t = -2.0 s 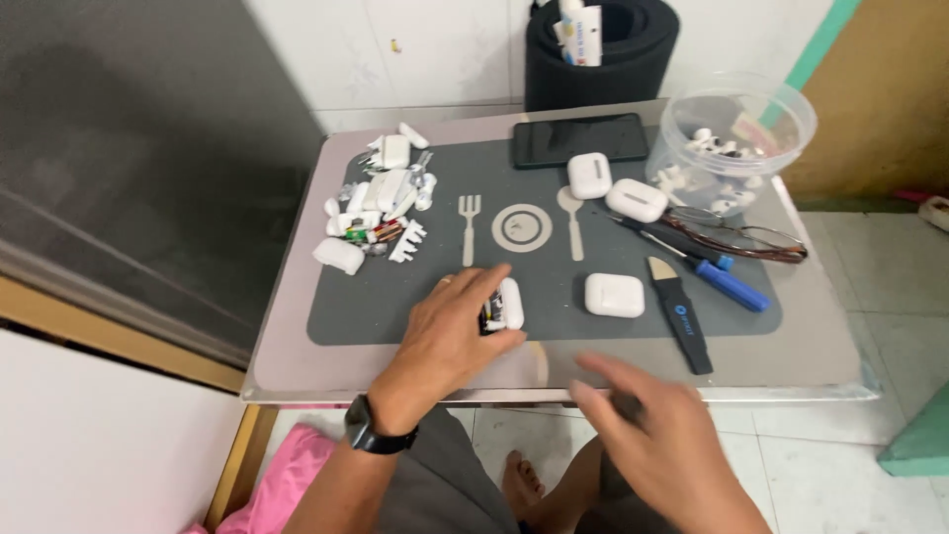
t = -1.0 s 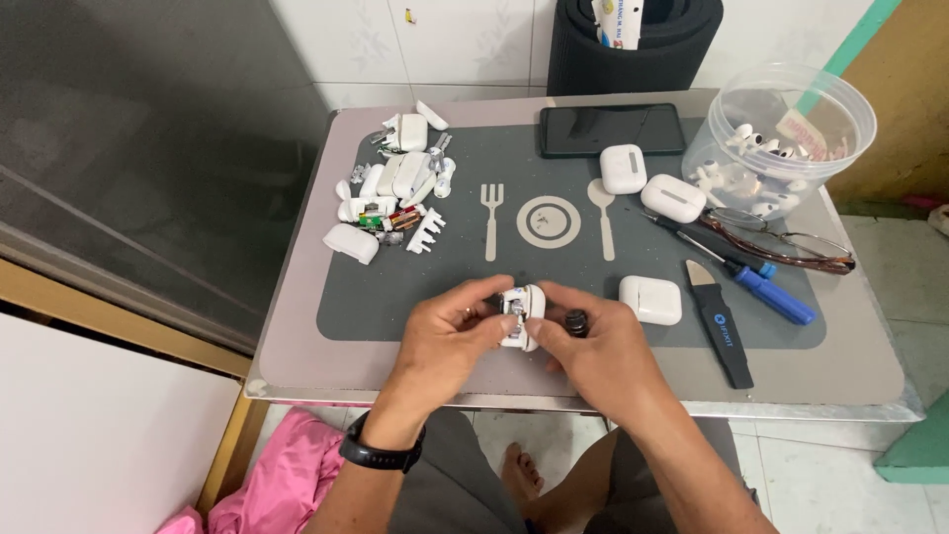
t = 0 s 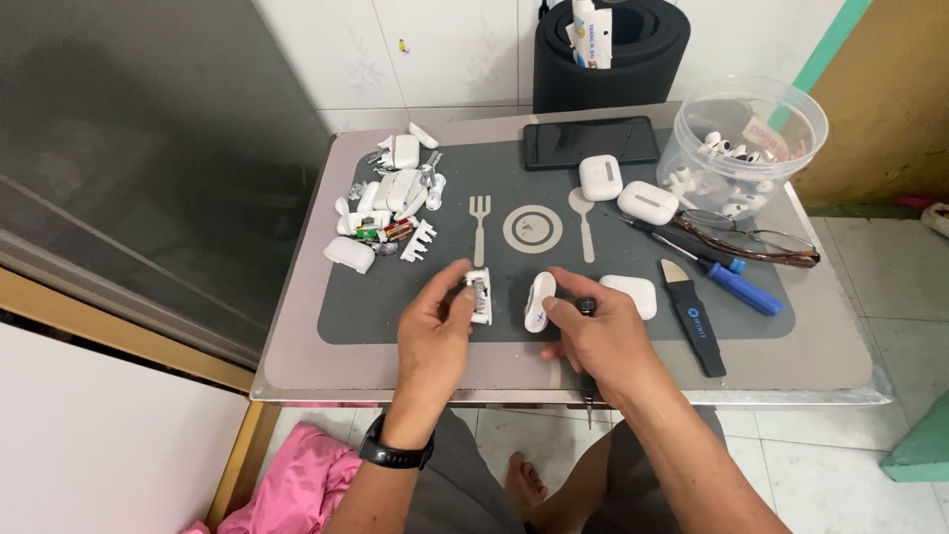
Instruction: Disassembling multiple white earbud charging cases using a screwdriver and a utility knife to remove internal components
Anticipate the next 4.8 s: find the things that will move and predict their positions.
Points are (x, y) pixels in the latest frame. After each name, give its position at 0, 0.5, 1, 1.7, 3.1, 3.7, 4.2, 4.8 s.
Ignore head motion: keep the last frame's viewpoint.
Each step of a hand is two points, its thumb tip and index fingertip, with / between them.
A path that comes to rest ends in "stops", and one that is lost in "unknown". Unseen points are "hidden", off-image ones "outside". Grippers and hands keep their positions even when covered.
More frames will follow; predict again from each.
white earbud case inner frame: (477, 297) (471, 283) (480, 297) (523, 336) (524, 346) stops
black precision screwdriver: (587, 360) (589, 352) (602, 299) (647, 341) (601, 321) (599, 321) (559, 293) (530, 294)
left hand: (471, 298)/(472, 266) (459, 282)/(457, 251) (486, 319)/(475, 266) (522, 345)/(527, 317) (520, 354)/(529, 331) (521, 354)/(528, 331) (515, 354)/(521, 329) (520, 357)/(512, 340)
right hand: (550, 301)/(552, 271) (559, 287)/(564, 267) (576, 278)/(585, 252) (630, 315)/(645, 264) (621, 300)/(628, 268) (617, 302)/(621, 274) (529, 273)/(536, 258) (537, 282)/(507, 252)

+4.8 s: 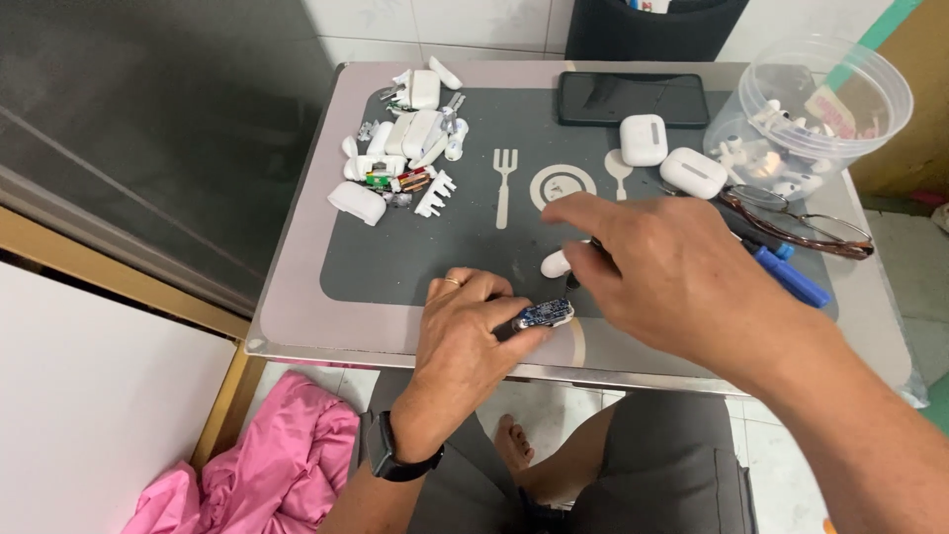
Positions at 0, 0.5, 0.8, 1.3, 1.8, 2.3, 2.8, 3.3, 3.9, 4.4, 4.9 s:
left hand: (545, 332)/(536, 313) (539, 330)/(539, 292) (536, 329)/(547, 300) stops
right hand: (592, 254)/(559, 215) (574, 237)/(569, 233) (588, 239)/(566, 212) (573, 256)/(539, 212) (587, 261)/(544, 213) (584, 260)/(548, 215) (578, 258)/(557, 220) (594, 276)/(539, 212) (582, 264)/(542, 215) (574, 267)/(551, 228) (581, 269)/(535, 218)

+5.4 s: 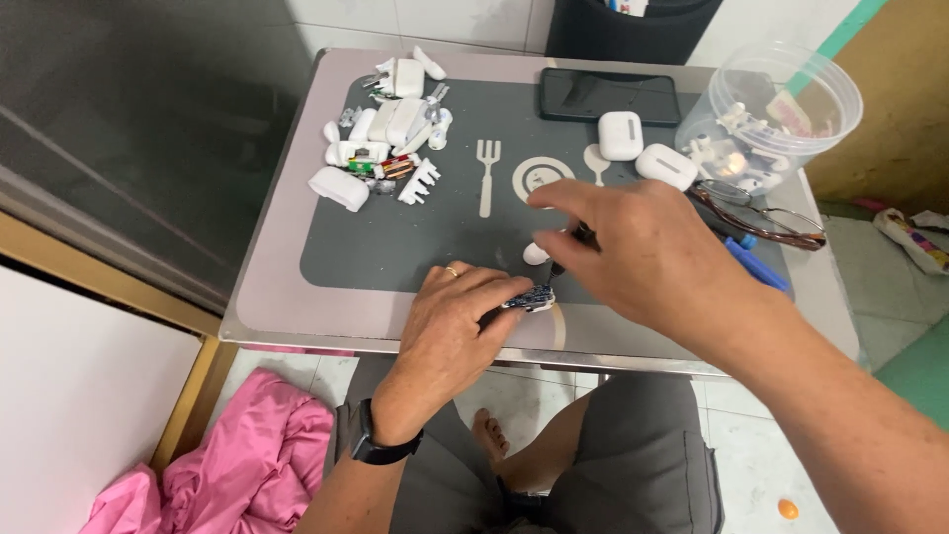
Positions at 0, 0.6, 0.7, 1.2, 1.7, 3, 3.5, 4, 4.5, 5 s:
right hand: (554, 240)/(538, 197) (554, 239)/(533, 195) (566, 239)/(540, 195) (558, 253)/(525, 206) (569, 250)/(529, 201) (563, 244)/(540, 206) (577, 249)/(538, 193) (566, 239)/(546, 198) (566, 246)/(544, 188) (576, 256)/(543, 188)

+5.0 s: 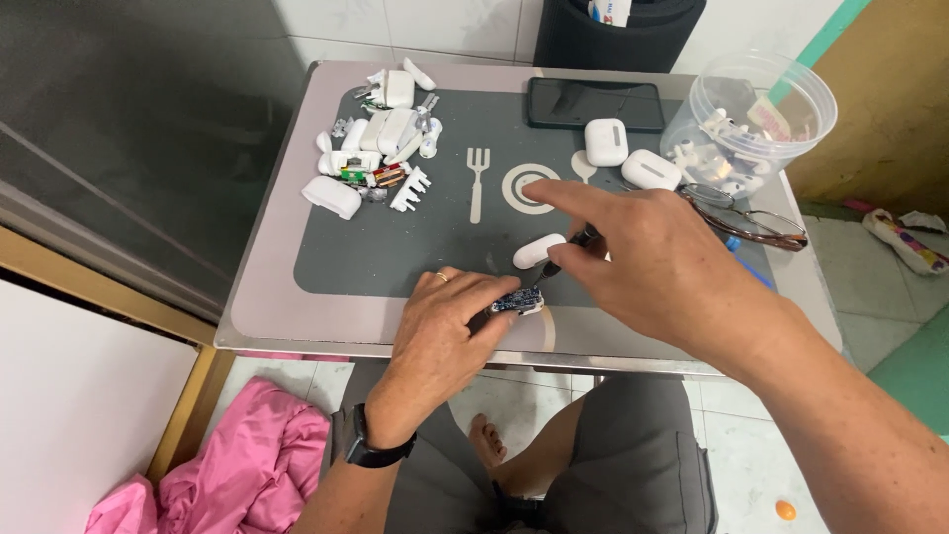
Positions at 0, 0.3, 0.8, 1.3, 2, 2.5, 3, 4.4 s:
white earbud case inner frame: (520, 304) (521, 305) (535, 302) (535, 302) (520, 298) (505, 270) (518, 272) (523, 281)
black precision screwdriver: (566, 252) (578, 253) (635, 283) (641, 287) (758, 242) (545, 271) (562, 268) (566, 283)
small blue circuit board: (517, 300) (518, 299) (534, 295) (534, 295) (519, 290) (489, 266) (505, 263) (505, 274)
left hand: (511, 317)/(518, 285) (519, 300)/(518, 276) (531, 280)/(536, 286) (531, 163)/(520, 189) (524, 310)/(522, 275) (491, 288)/(495, 255) (487, 288)/(499, 254) (499, 292)/(502, 276)
right hand: (566, 255)/(532, 190) (580, 251)/(558, 183) (639, 284)/(663, 239) (663, 276)/(674, 251) (717, 271)/(725, 231) (510, 293)/(519, 296) (518, 292)/(522, 271) (533, 293)/(523, 273)

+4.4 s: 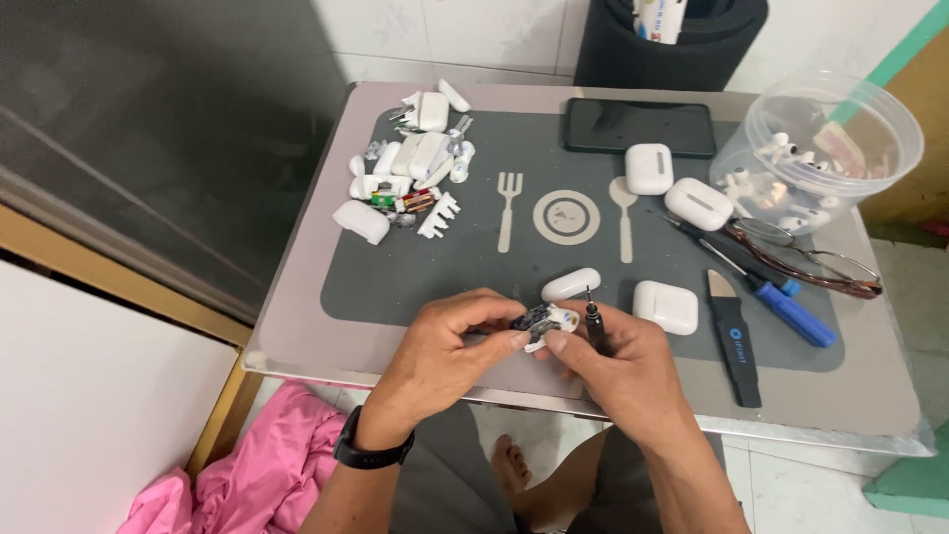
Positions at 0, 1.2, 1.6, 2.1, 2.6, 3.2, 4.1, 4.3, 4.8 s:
white earbud case inner frame: (549, 326) (553, 319) (549, 322) (620, 300) (649, 296) (654, 301) stops
black precision screwdriver: (596, 329) (604, 321) (604, 325) (685, 319) (708, 326) (721, 330) stops
small blue circuit board: (529, 317) (534, 304) (521, 297) (490, 272) (545, 324) (529, 318) (480, 264) (481, 266) (496, 318)
small silver battery: hidden hidden hidden (616, 297) (645, 289) (650, 294) stops
left hand: (521, 340)/(526, 321) (518, 330)/(524, 308) (504, 316)/(514, 298) (485, 295)/(483, 276) (543, 338)/(543, 316) (512, 332)/(516, 307) (472, 288)/(486, 289) (474, 290)/(487, 289) (513, 327)/(521, 314)
right hand: (559, 339)/(549, 314) (567, 330)/(556, 307) (567, 333)/(556, 310) (652, 304)/(632, 285) (689, 308)/(675, 291) (687, 309)/(658, 299) (686, 312)/(660, 298) stops

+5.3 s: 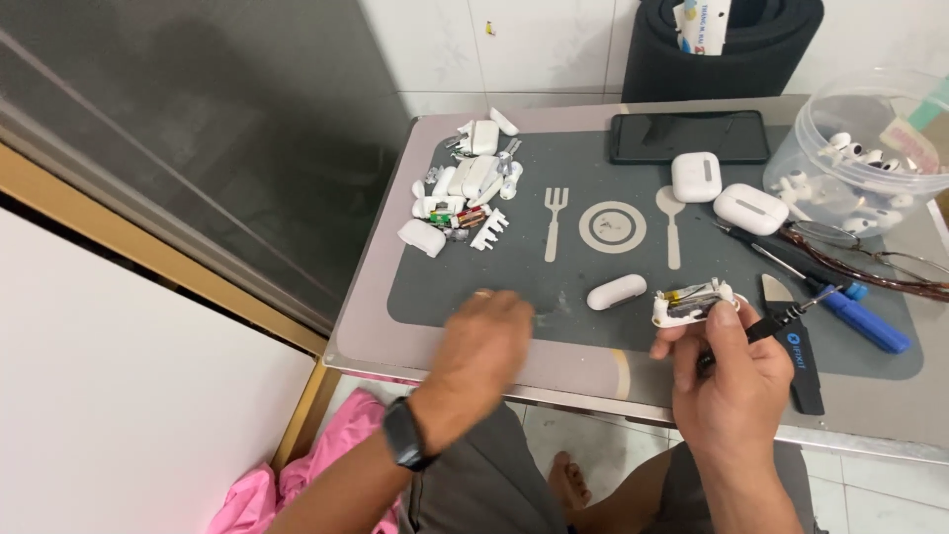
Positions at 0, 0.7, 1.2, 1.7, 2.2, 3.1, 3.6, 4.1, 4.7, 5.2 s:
white earbud case inner frame: (692, 304) (694, 302) (640, 303) (619, 309) stops
black precision screwdriver: (764, 326) (768, 325) (714, 319) (662, 312) (662, 317) stops
small blue circuit board: (490, 287) (434, 245) (425, 248) stops
small silver battery: (688, 297) (690, 299) (635, 301) (616, 306) (616, 307) (545, 284) (569, 291) (574, 312) stops
left hand: (504, 320)/(504, 327) (418, 269)/(421, 234) (614, 321)/(616, 292) (601, 316)/(607, 303) (608, 322)/(610, 306) (526, 281)/(544, 263) (561, 304)/(557, 273) (575, 326)/(575, 305) (574, 331)/(580, 312) (579, 332)/(573, 310)
right hand: (724, 308)/(697, 300) (717, 308)/(688, 303) (666, 316)/(644, 294) (618, 322)/(611, 317) (625, 323)/(615, 338) (624, 321)/(614, 342) (623, 322)/(615, 339) (625, 328)/(617, 334) (624, 329)/(613, 315) (628, 330)/(618, 309)

